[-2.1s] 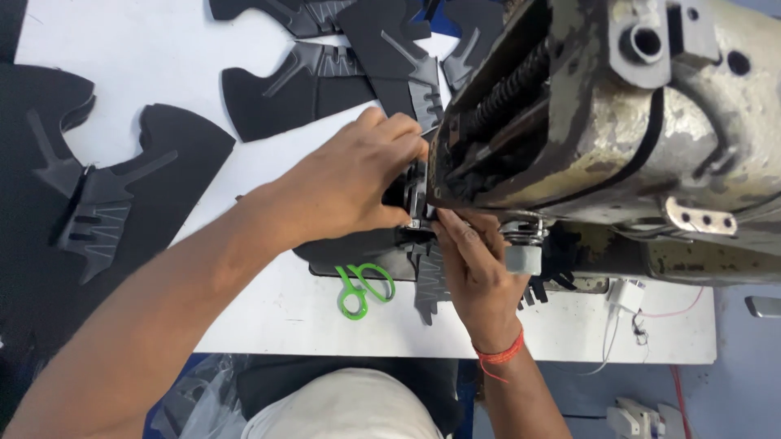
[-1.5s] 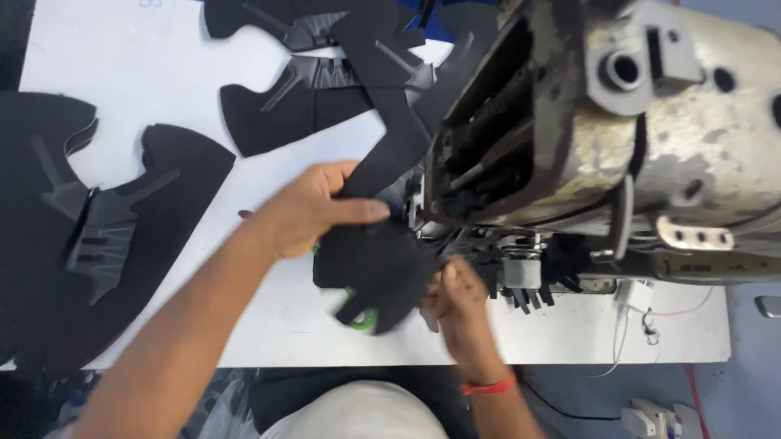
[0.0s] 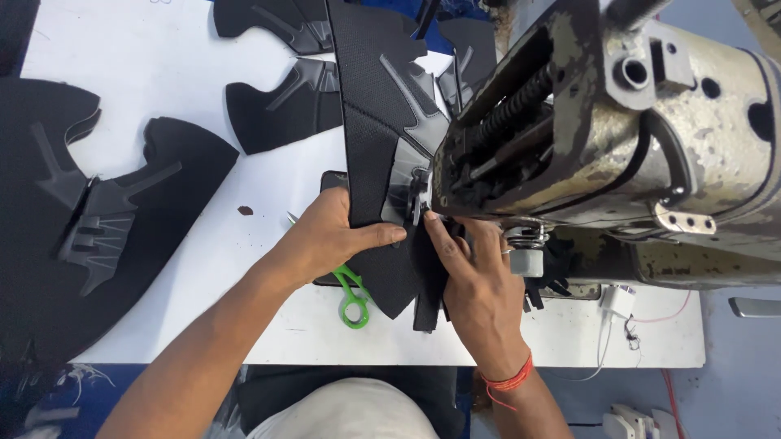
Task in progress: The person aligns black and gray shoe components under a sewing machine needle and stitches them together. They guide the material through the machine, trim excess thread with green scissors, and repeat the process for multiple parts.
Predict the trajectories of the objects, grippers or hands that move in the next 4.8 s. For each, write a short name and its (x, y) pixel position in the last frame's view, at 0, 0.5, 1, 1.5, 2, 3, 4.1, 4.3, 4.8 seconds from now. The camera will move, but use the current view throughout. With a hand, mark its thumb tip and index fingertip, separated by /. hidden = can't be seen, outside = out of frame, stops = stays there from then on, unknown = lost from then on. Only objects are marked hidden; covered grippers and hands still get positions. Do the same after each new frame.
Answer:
black shoe upper with gray overlays: (383, 183) (382, 199) (335, 217) (385, 176) (389, 171) (402, 166) (348, 164) stops
left hand: (404, 234)/(395, 229) (391, 238)/(396, 199) (417, 256)/(412, 256) (410, 237)/(397, 207) (401, 256)/(388, 199) (409, 240)/(407, 183) (357, 264)/(350, 234) (343, 304)/(343, 291) (343, 300)/(336, 294)
right hand: (455, 244)/(429, 212) (486, 268)/(509, 231) (477, 237)/(484, 235) (472, 267)/(478, 241) (500, 289)/(496, 258) (450, 294)/(471, 252) (480, 285)/(473, 272) (496, 313)/(490, 300) (535, 311)/(534, 296)

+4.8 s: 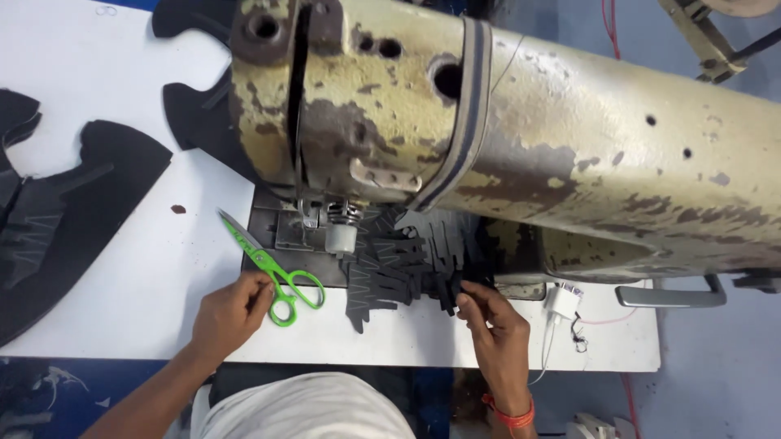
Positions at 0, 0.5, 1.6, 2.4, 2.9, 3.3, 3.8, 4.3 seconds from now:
black shoe upper with gray overlays: (51, 219) (51, 219) outside (330, 326) (331, 302) (335, 297) stops
gray slotted overlay piece: hidden hidden (324, 321) (422, 369) (297, 352) (283, 342) (290, 340) (289, 335)
left hand: (271, 289)/(264, 283) (262, 290)/(257, 285) outside (283, 350)/(290, 314) (283, 311)/(288, 316) (280, 321)/(270, 318) (282, 321)/(264, 320) (282, 318)/(261, 318)
right hand: (462, 300)/(465, 286) (420, 229)/(450, 215) (357, 321)/(362, 309) (451, 382)/(453, 371) (335, 348)/(335, 333) (384, 323)/(383, 313) (368, 323)/(362, 305) (392, 316)/(379, 299)

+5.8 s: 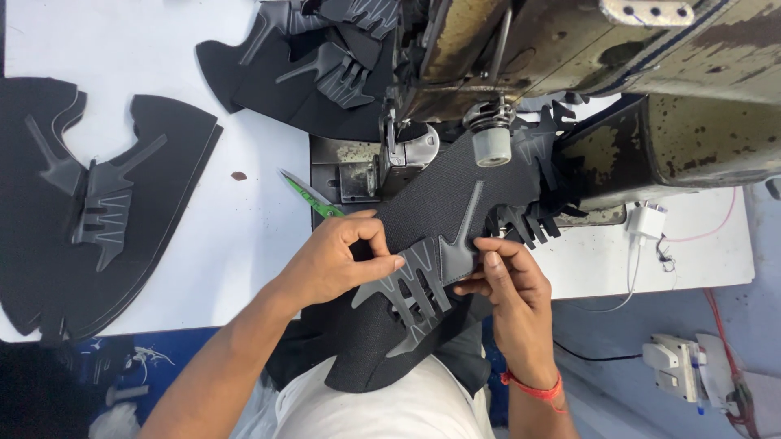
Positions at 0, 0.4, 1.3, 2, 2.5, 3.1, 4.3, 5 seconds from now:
black shoe upper with gray overlays: (430, 241) (430, 242) (429, 239) (420, 242) (425, 247) (423, 246) (367, 233) (342, 206)
gray slotted overlay piece: (405, 283) (404, 282) (393, 285) (396, 282) (400, 284) (396, 286) (355, 248) (359, 195)
left hand: (401, 266)/(373, 269) (401, 266)/(373, 267) (407, 252)/(400, 230) (402, 258)/(407, 224) (407, 261)/(410, 236) (407, 262)/(411, 233) (375, 218)/(359, 207) (378, 163)/(384, 157)
right hand: (494, 255)/(475, 244) (451, 283)/(450, 269) (438, 284)/(432, 262) (502, 268)/(490, 247) (480, 277)/(462, 253) (442, 289)/(444, 268) (402, 261)/(406, 232) (408, 193)/(404, 173)

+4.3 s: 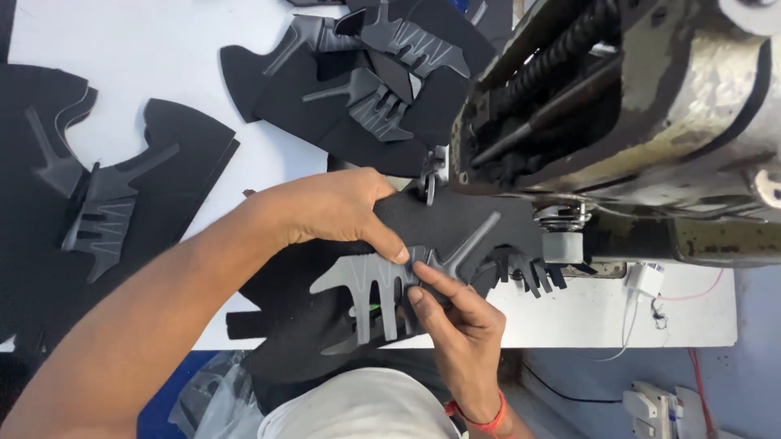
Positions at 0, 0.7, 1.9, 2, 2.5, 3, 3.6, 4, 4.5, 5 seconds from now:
black shoe upper with gray overlays: (384, 268) (363, 240) (381, 252) (380, 254) (385, 255) (384, 253) (384, 252) (386, 253) (385, 252) (383, 244)
gray slotted overlay piece: (371, 283) (382, 230) (400, 213) (398, 205) (402, 206) (400, 202) (399, 207) (403, 230) (401, 236) (399, 228)
left hand: (398, 258)/(378, 241) (408, 202)/(412, 194) (418, 231)/(409, 137) (418, 225)/(404, 140) (420, 225)/(403, 145) (411, 211)/(404, 140) (414, 226)/(403, 147) (425, 215)/(403, 143) (428, 224)/(402, 142) (420, 230)/(402, 142)
right hand: (416, 299)/(422, 268) (432, 233)/(428, 210) (443, 213)/(445, 208) (441, 216)/(445, 216) (437, 227)/(443, 221) (441, 218)/(448, 211) (436, 224)/(440, 217) (443, 238)/(441, 218) (449, 236)/(455, 214) (441, 238)/(449, 216)

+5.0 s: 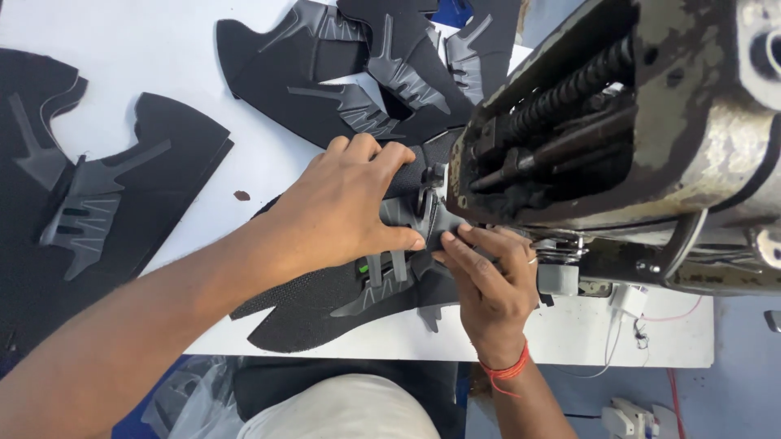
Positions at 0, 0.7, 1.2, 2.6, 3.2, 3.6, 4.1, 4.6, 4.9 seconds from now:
black shoe upper with gray overlays: (348, 112) (348, 112) (348, 112) (348, 112) (348, 112) (348, 112) (348, 112) (278, 141) (271, 145)
black shoe upper with gray overlays: (376, 259) (382, 240) (380, 237) (384, 185) (377, 175) (377, 170) (400, 195) stops
gray slotted overlay piece: (393, 244) (395, 228) (396, 225) (415, 247) (418, 234) (417, 232) (443, 240) stops
green-handled scissors: (365, 267) (365, 267) (365, 267) (365, 267) (365, 267) (365, 267) (346, 263) (371, 285) (380, 302)
left hand: (414, 248)/(404, 156) (419, 232)/(405, 138) (421, 230)/(415, 124) (388, 229)/(386, 221) (401, 222)/(398, 226) (402, 218)/(400, 227) (308, 192)/(289, 149) (325, 190)/(329, 179) (325, 200)/(332, 192)
right hand: (435, 257)/(445, 237) (447, 238)/(453, 215) (447, 232)/(452, 214) (486, 257)/(444, 213) (483, 237)/(444, 199) (478, 239)/(443, 201) (363, 320)/(360, 307) (398, 333)/(399, 316) (368, 340)/(386, 299)

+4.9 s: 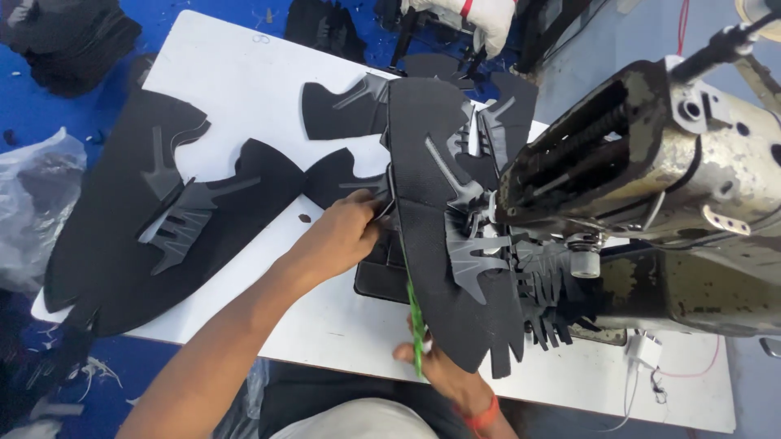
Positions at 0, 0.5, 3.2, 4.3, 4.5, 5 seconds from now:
black shoe upper with gray overlays: (347, 178) (342, 193) hidden hidden hidden hidden
green-handled scissors: (415, 312) (395, 259) (384, 291) stops
left hand: (375, 226)/(379, 221) (376, 238)/(387, 229) (375, 392)/(372, 386) (386, 363)/(378, 358) (384, 364)/(378, 357) (391, 365)/(382, 360)
right hand: (397, 354)/(412, 322) (378, 324)/(384, 315) (403, 388)/(402, 386) (393, 353)/(399, 353) (393, 351)/(397, 351) (402, 361)/(400, 359)

